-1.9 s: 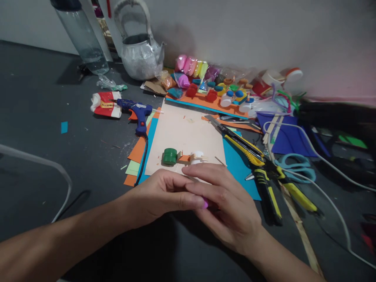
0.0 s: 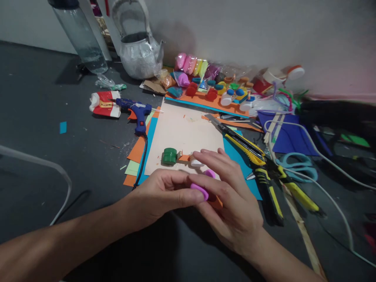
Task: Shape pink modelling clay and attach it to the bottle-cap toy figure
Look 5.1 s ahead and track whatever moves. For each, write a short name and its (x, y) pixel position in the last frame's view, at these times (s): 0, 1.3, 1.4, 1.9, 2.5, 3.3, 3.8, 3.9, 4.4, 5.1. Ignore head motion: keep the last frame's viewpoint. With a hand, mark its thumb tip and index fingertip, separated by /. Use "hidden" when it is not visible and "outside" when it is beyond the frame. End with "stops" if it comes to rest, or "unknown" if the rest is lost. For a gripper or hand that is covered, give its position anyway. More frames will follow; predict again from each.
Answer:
flattened oval of pink clay: (199, 192) (202, 199) (203, 199) (201, 197) (200, 199) (199, 200) (201, 198) (204, 192) (200, 193) (200, 193)
left hand: (208, 193)/(215, 194) (201, 183)/(207, 201) (198, 178)/(204, 199) (206, 193)/(211, 196) (207, 196)/(215, 198) (209, 200)/(216, 201) (208, 194)/(217, 201) (200, 179)/(213, 194) (205, 191)/(210, 192) (202, 185)/(205, 197)
right hand: (193, 192)/(189, 177) (189, 197)/(191, 190) (189, 196)/(191, 189) (192, 194)/(185, 178) (189, 209)/(180, 179) (205, 197)/(177, 183) (188, 202)/(179, 181) (192, 200)/(182, 178) (192, 200)/(183, 180) (197, 201)/(180, 180)

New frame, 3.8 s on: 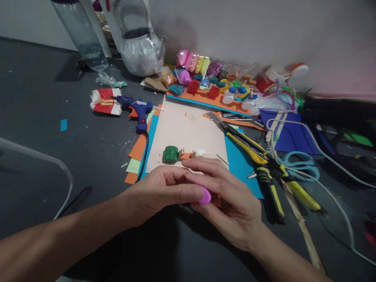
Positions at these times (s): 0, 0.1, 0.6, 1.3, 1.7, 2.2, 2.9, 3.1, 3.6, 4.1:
flattened oval of pink clay: (204, 196) (206, 190) (203, 191) (203, 191) (204, 191) (204, 187) (210, 154) (198, 154) stops
left hand: (210, 191)/(220, 199) (203, 177)/(216, 192) (208, 189)/(212, 190) (204, 183)/(208, 195) (205, 185)/(207, 191) (207, 186)/(204, 189) (177, 161)/(178, 141) (177, 160)/(180, 151) stops
right hand: (190, 200)/(182, 178) (194, 198)/(185, 176) (195, 198)/(186, 178) (200, 199)/(182, 177) (195, 201)/(186, 179) (197, 195)/(192, 175) (208, 155)/(202, 145) (200, 157)/(193, 145) stops

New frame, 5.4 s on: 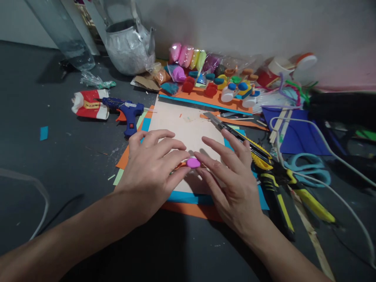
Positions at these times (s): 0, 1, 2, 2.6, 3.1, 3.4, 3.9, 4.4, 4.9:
right hand: (203, 167)/(193, 157) (203, 169)/(195, 158) (196, 178)/(195, 155) (199, 175)/(194, 157) (201, 169)/(193, 157) (200, 171)/(193, 158) (203, 171)/(195, 161) (203, 173)/(195, 157) (196, 180)/(191, 159)

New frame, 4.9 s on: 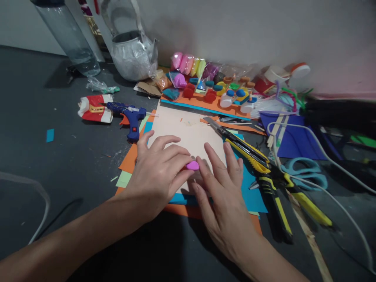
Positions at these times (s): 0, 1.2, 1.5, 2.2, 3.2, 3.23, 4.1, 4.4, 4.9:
flattened oval of pink clay: (193, 165) (193, 166) (194, 166) (189, 169) stops
left hand: (193, 164)/(191, 164) (192, 165)/(193, 164) (192, 168)/(193, 163) (170, 168)/(174, 155) (169, 168)/(175, 159) (169, 168)/(175, 159) (186, 169)/(186, 162) (188, 168)/(189, 169) (187, 171)/(188, 169)
right hand: (197, 182)/(192, 161) (200, 170)/(194, 162) (201, 170)/(196, 160) (192, 180)/(196, 169) (188, 173)/(186, 170) (187, 174)/(186, 168) (201, 173)/(198, 176) stops

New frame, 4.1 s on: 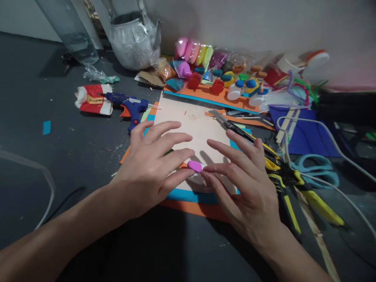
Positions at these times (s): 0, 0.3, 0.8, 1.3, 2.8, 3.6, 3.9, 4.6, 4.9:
left hand: (191, 165)/(192, 158) (193, 164)/(194, 165) (192, 166)/(193, 165) (191, 166)/(192, 159) (193, 172)/(196, 161) (192, 168)/(193, 166) (193, 170)/(192, 163) (193, 173)/(192, 161) (171, 174)/(175, 147)
right hand: (207, 170)/(204, 173) (205, 169)/(204, 175) (205, 170)/(203, 173) (217, 166)/(213, 167) (206, 179)/(198, 169) (205, 182)/(193, 170) (206, 180)/(196, 166) (215, 173)/(205, 164) (229, 165)/(223, 168)

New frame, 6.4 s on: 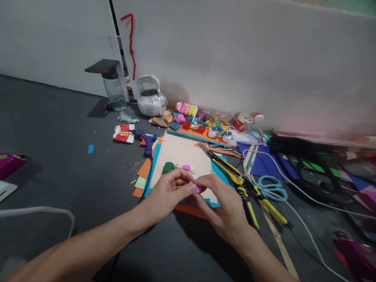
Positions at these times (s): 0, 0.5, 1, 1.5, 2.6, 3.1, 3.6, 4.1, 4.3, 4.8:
lump of pink clay: (197, 187) (193, 187) (196, 190) (197, 191) (201, 187) (203, 184) (204, 181) (201, 181) (201, 180) (206, 181)
small bit of pink clay: hidden hidden hidden (185, 186) (183, 181) (179, 188) (175, 194) (174, 198) stops
left hand: (203, 184)/(194, 184) (196, 181)/(192, 179) (197, 185)/(191, 186) (195, 188)/(188, 189) (193, 182)/(187, 183) (188, 177)/(180, 190) (181, 199)/(173, 199) (178, 198)/(175, 204) (178, 198)/(172, 201) (179, 187)/(169, 193)
right hand: (195, 191)/(190, 183) (190, 190)/(190, 185) (193, 189)/(191, 190) (195, 190)/(193, 194) (195, 187)/(188, 172) (206, 181)/(197, 176) (199, 181)/(198, 179) (200, 180)/(196, 180) (201, 181)/(197, 182) (203, 179)/(201, 183)

